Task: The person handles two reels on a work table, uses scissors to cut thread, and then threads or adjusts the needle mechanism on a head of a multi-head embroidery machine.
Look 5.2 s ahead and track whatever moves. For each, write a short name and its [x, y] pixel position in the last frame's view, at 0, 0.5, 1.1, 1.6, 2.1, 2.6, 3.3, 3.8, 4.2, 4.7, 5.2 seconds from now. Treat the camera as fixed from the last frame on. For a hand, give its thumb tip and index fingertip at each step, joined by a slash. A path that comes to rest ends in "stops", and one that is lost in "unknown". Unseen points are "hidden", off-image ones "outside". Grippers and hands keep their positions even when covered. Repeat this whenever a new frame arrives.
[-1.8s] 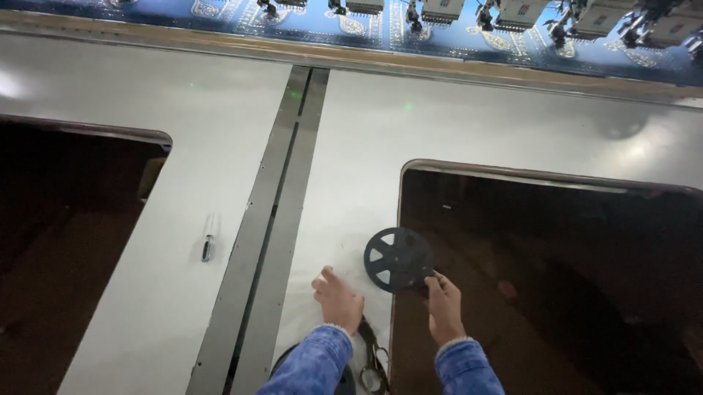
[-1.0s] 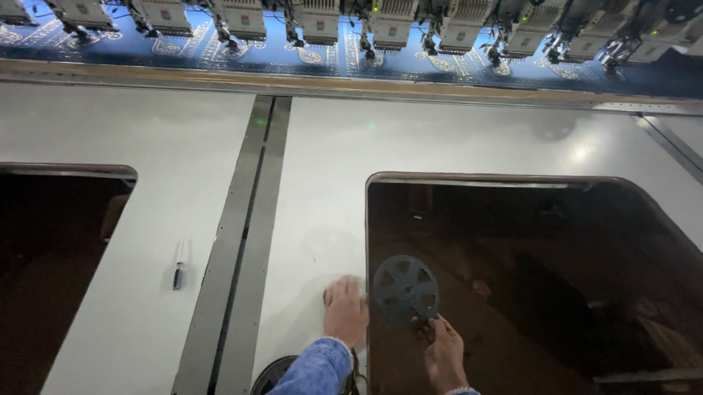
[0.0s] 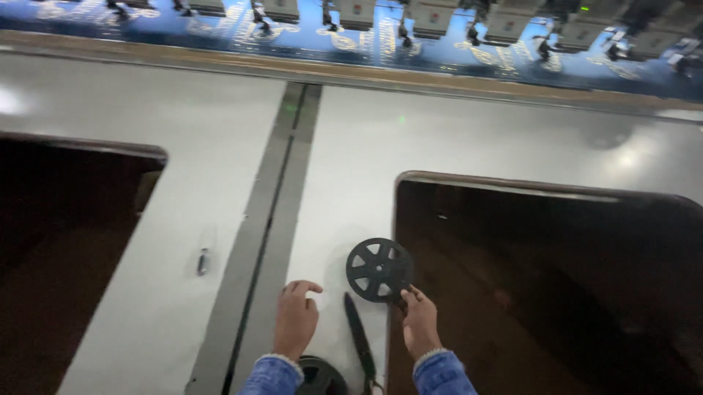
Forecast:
empty black plastic reel: [379, 269] [354, 258] [354, 258] [354, 258] [354, 258] hidden hidden hidden hidden hidden hidden
large brass-handled scissors: [365, 357] [365, 357] [365, 357] [386, 318] [347, 319] [13, 391] outside outside outside outside outside
left hand: [306, 301]/[323, 292] [195, 361]/[199, 356] [194, 366]/[195, 366] [160, 386]/[160, 383] [121, 368]/[126, 371] outside outside outside outside outside outside
right hand: [405, 290]/[404, 282] [393, 292]/[394, 284] [330, 330]/[323, 322] [384, 304]/[398, 292] [350, 299]/[355, 276] [81, 355]/[75, 331] outside outside outside outside outside

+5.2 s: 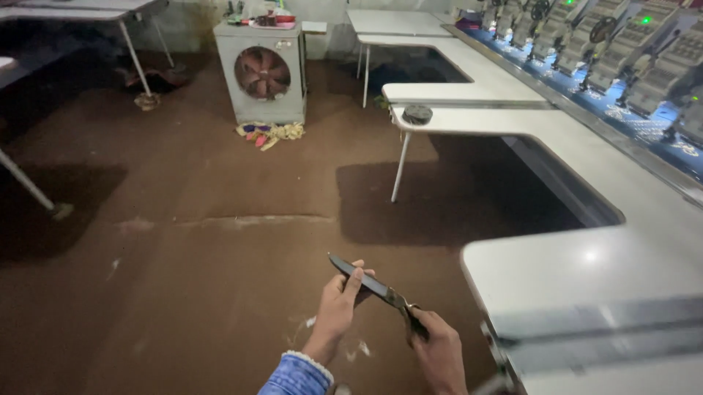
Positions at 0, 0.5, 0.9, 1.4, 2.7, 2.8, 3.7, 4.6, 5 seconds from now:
large brass-handled scissors: [390, 297] [364, 144] [355, 108] [385, 99] [420, 84] stops
grey reel of gold sequin thread: [416, 112] [416, 112] [416, 112] [416, 112] [416, 112] [416, 112] [445, 85] [428, 49] [429, 50]
left hand: [359, 266]/[370, 269] [361, 164]/[359, 160] [367, 139]/[366, 138] [393, 140]/[394, 143] [434, 137]/[441, 136] [447, 135]/[448, 140] [445, 126]/[447, 128] [426, 93]/[432, 99] [429, 96]/[436, 100]
right hand: [408, 323]/[405, 308] [380, 210]/[382, 200] [364, 179]/[371, 174] [398, 150]/[403, 150] [454, 164]/[464, 162] [453, 169]/[464, 169] [421, 147]/[422, 146] [429, 110]/[424, 117] [440, 109]/[442, 117]

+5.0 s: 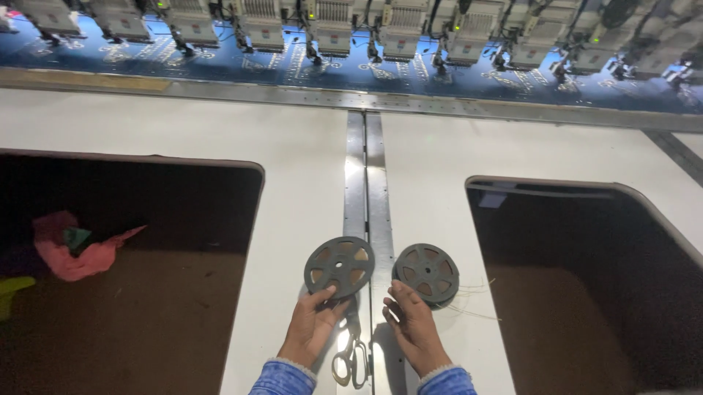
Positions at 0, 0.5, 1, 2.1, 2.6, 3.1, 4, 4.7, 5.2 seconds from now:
large brass-handled scissors: [353, 329] [353, 329] [353, 329] [367, 339] hidden hidden [563, 354] [578, 316] [574, 315]
grey reel of gold sequin thread: [338, 267] [329, 267] [317, 278] [305, 261] [344, 230] [436, 213] [477, 232] [475, 225] [472, 225]
left hand: [335, 289]/[331, 271] [336, 290]/[332, 275] [337, 289]/[340, 284] [331, 273]/[333, 265] [369, 242]/[372, 239] [460, 231]/[462, 231] [505, 250]/[502, 250] [506, 244]/[505, 247] [507, 245]/[502, 243]
right hand: [394, 285]/[392, 283] [414, 295]/[412, 295] [435, 304]/[431, 304] [359, 362]/[361, 368] unknown

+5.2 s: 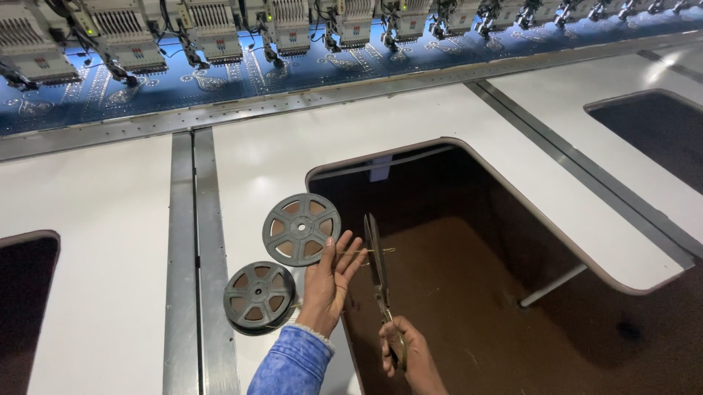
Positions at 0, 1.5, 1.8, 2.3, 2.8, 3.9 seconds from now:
large brass-handled scissors: [381, 296] [372, 297] [370, 297] [369, 298] [325, 295] [356, 332]
grey reel of gold sequin thread: [301, 228] [290, 232] [288, 233] [282, 234] [219, 297] [186, 351]
grey reel of gold sequin thread: [258, 293] [258, 293] [258, 293] [258, 293] [258, 293] [276, 291]
left hand: [330, 240]/[336, 236] [322, 242]/[326, 237] [319, 243]/[326, 237] [314, 246]/[316, 237] [249, 304]/[260, 299] [256, 299]/[249, 310]
right hand: [394, 328]/[383, 339] [382, 321]/[372, 339] [381, 321]/[371, 340] [377, 333]/[368, 340] [324, 327]/[344, 326] [356, 367]/[365, 373]

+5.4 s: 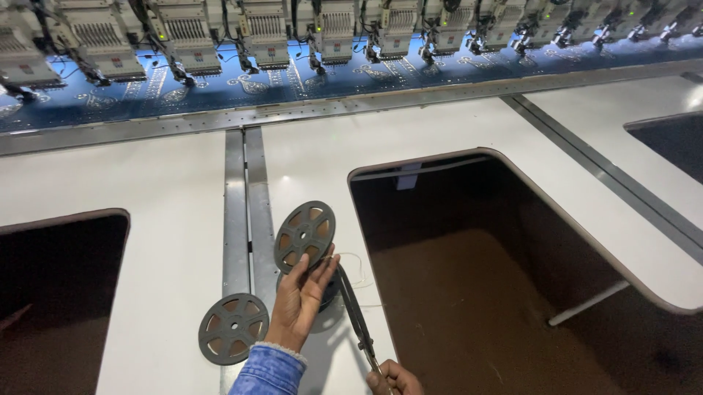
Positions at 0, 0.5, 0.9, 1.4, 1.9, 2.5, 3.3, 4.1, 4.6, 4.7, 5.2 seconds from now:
large brass-handled scissors: hidden [374, 322] [377, 317] [375, 318] [375, 318] [377, 318] [405, 320] [358, 328] [357, 330] [361, 330] [386, 342]
grey reel of gold sequin thread: [304, 237] [303, 248] [304, 246] [313, 243] [319, 245] [319, 243] [355, 240] [228, 326] [228, 332] stops
nearly empty dark ribbed reel: [328, 296] [328, 296] [328, 296] [328, 296] [328, 296] [328, 296] [328, 296] [328, 296] [328, 296] [328, 296] [309, 279]
left hand: [306, 257]/[307, 239] [304, 270]/[307, 255] [307, 271]/[303, 252] [320, 267]/[316, 247] [326, 268]/[319, 248] [327, 267]/[321, 248] [356, 265]/[348, 247] [240, 344]/[242, 342] [239, 355]/[256, 379] [241, 349]/[259, 375] [301, 298]/[281, 309]

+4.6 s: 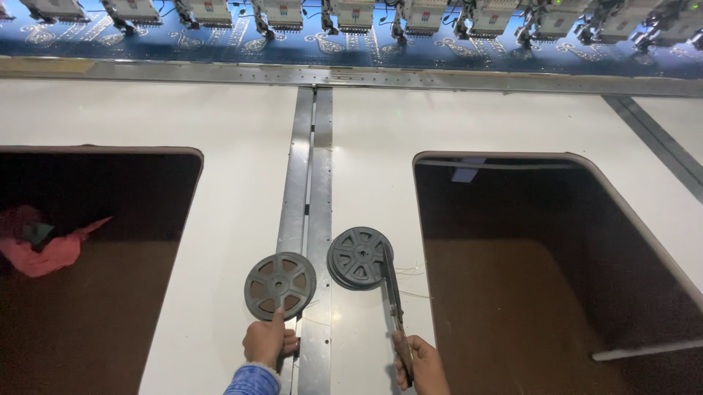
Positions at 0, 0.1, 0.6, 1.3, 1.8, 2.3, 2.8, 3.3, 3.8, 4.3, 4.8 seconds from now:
large brass-handled scissors: [395, 313] [399, 313] [421, 331] [423, 332] [408, 324] [424, 319] [431, 319] [435, 320] stops
nearly empty dark ribbed reel: [360, 255] [360, 255] [366, 254] [369, 228] [409, 217] [407, 225] [405, 227] [408, 231] [412, 235] [415, 235] [409, 237]
left hand: [281, 307]/[292, 332] [284, 302]/[295, 330] [344, 268]/[322, 274] [327, 246]/[318, 243] [348, 232]/[349, 231] [342, 235]/[345, 235] [340, 236]/[343, 234] [339, 238]/[344, 237] [342, 241]/[343, 240] [348, 243]/[349, 240] [345, 247]/[342, 244]
right hand: [396, 331]/[401, 355] [398, 331]/[401, 355] [418, 344]/[420, 368] [424, 356]/[424, 376] [406, 358]/[411, 374] [423, 351]/[420, 362] [434, 351]/[425, 363] [438, 350]/[430, 365] [440, 350]/[431, 364] [439, 351]/[431, 363] [436, 356]/[432, 359]

